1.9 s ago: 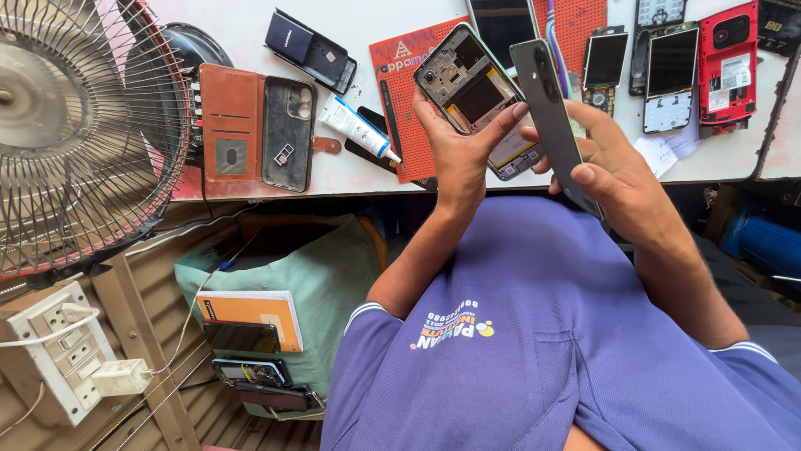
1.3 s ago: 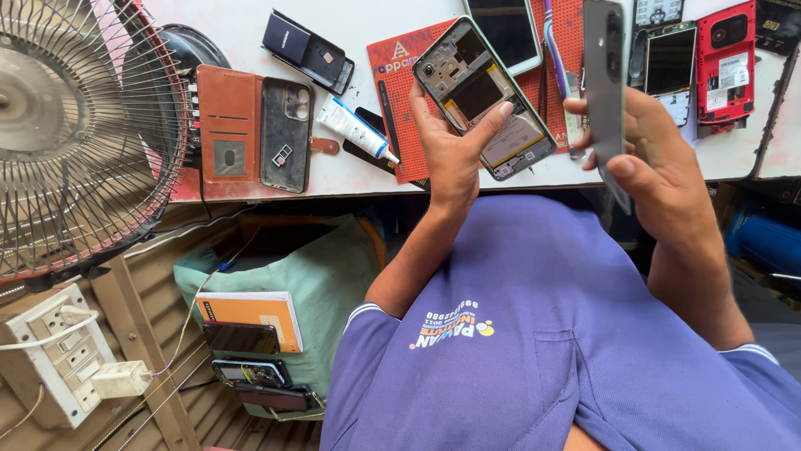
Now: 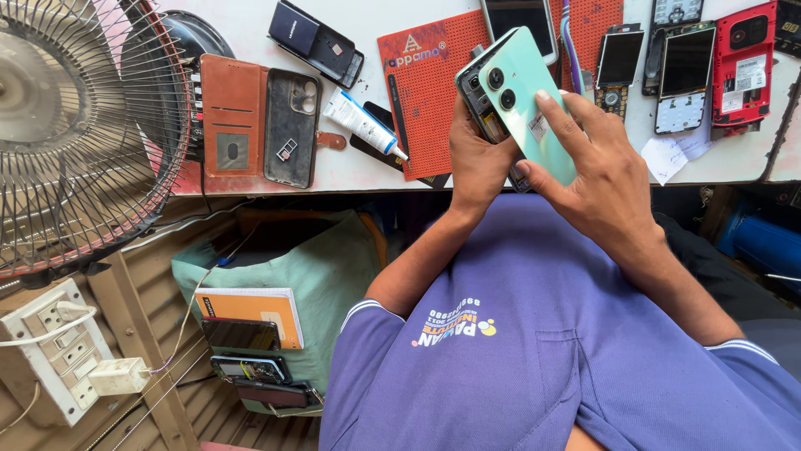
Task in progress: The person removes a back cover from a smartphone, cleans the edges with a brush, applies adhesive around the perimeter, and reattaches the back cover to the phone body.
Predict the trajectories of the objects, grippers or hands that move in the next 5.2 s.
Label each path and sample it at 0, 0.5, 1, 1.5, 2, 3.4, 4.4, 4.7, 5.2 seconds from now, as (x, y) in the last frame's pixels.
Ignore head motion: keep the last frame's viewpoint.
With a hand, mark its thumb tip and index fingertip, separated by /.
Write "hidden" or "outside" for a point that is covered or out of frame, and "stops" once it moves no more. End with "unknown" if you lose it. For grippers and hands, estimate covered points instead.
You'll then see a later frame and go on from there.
opened smartphone body: (501, 108) (503, 111) (504, 111) (505, 110) (505, 109) (507, 120) (522, 116) stops
left hand: (536, 121)/(503, 85) (536, 125)/(504, 89) (537, 123)/(506, 90) (537, 121)/(505, 88) (538, 122)/(506, 85) (497, 152)/(492, 86) (508, 149)/(486, 73) (502, 151)/(491, 75) (514, 138)/(497, 81)

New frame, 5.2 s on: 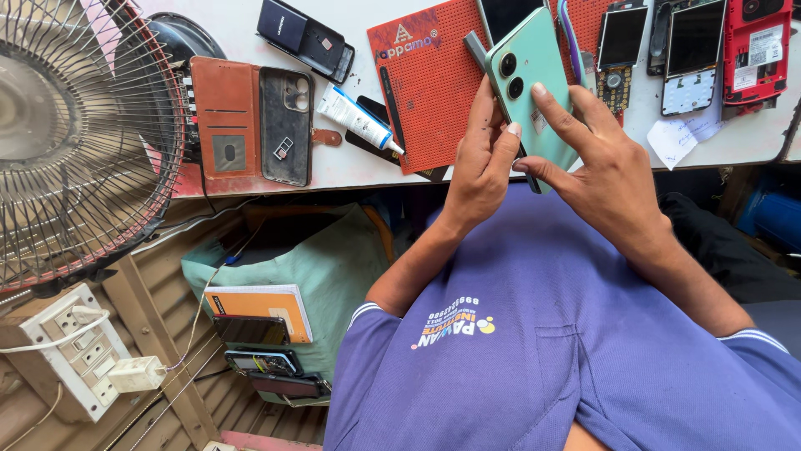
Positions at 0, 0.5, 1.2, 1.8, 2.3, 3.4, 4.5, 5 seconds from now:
opened smartphone body: (526, 103) (530, 102) (537, 105) (543, 109) (558, 154) (532, 151) (501, 104) (501, 104)
mint green phone back cover: (533, 99) (533, 98) (538, 104) (544, 108) (560, 155) (531, 153) (501, 102) (501, 103)
left hand: (512, 127)/(493, 67) (514, 121)/(493, 68) (507, 120)/(496, 66) (525, 131)/(505, 67) (532, 171)/(530, 103) (494, 114)/(498, 82) (489, 142)/(462, 84) (498, 149)/(467, 95)
right hand: (519, 171)/(538, 89) (516, 172)/(538, 92) (525, 164)/(544, 91) (530, 166)/(551, 90) (562, 104)/(568, 78) (571, 98)/(569, 75) (546, 159)/(537, 113) (539, 142)/(533, 116)

